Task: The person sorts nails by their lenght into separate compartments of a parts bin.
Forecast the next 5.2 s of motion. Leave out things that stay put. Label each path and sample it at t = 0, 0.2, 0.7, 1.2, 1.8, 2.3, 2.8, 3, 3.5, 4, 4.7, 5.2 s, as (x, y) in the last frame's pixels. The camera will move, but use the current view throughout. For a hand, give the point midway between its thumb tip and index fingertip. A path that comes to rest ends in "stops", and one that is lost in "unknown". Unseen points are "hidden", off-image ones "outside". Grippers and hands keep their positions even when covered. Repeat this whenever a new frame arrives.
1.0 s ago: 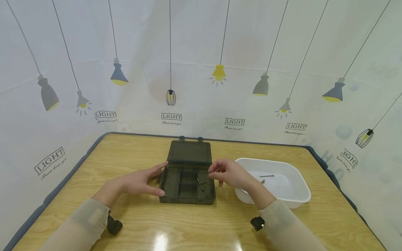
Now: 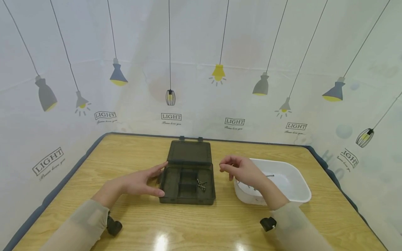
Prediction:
long metal nail: hidden hidden (258, 187) (258, 187) (258, 188) (259, 187) (259, 189) (260, 188) (262, 179) (255, 173) (235, 163) (214, 164)
right hand: (220, 165) (230, 164) (252, 174) (258, 184) (258, 185) (257, 186) (257, 187) (258, 186) (258, 182) (252, 172) (233, 161) (214, 160)

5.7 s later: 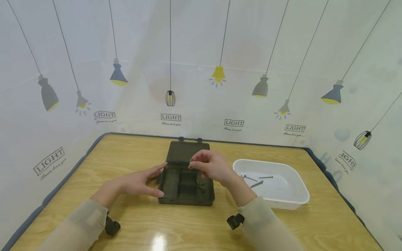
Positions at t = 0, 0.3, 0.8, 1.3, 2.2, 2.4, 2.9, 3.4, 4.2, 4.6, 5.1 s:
long metal nail: (190, 165) (181, 168) (178, 172) (177, 177) (174, 185) stops
right hand: (192, 162) (183, 166) (179, 170) (179, 171) (235, 165) (245, 166) (257, 177) (260, 179) (257, 183) stops

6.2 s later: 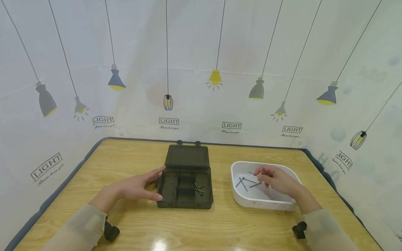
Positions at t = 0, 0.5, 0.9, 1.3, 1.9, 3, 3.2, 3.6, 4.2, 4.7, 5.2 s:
long metal nail: (252, 173) (245, 164) (235, 158) (219, 160) (203, 162) (178, 175) (176, 178) (163, 190) stops
right hand: (253, 174) (246, 165) (234, 159) (219, 162) (202, 165) (181, 171) (179, 173) (175, 176) (197, 170) (238, 165) (256, 175)

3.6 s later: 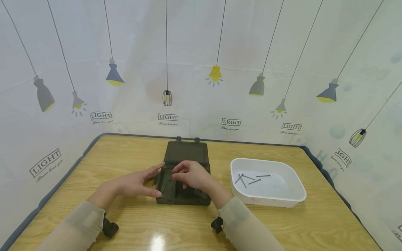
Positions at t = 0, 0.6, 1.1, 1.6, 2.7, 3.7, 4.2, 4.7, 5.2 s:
right hand: (174, 172) (197, 166) (237, 162) (255, 172) (255, 181) stops

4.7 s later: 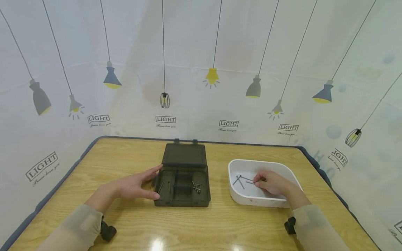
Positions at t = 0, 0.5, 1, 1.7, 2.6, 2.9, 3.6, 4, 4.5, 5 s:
long metal nail: (251, 183) (251, 183) (252, 178) (242, 166) (205, 163) (193, 165) (174, 174) (171, 178) (165, 187) (165, 187)
right hand: (253, 181) (253, 181) (253, 179) (239, 166) (204, 164) (193, 164) (177, 170) (173, 173) (176, 170) (209, 162)

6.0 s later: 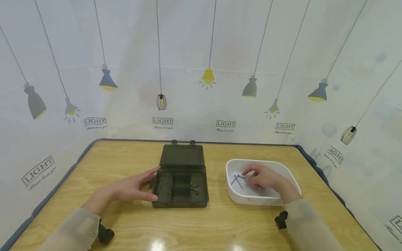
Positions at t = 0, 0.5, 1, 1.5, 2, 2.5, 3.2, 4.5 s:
long metal nail: (244, 178) (243, 180) (244, 183) (244, 183) (244, 182) (245, 180) (246, 172) (211, 164)
right hand: (242, 176) (241, 179) (243, 181) (243, 182) (243, 182) (244, 180) (245, 174) (211, 165)

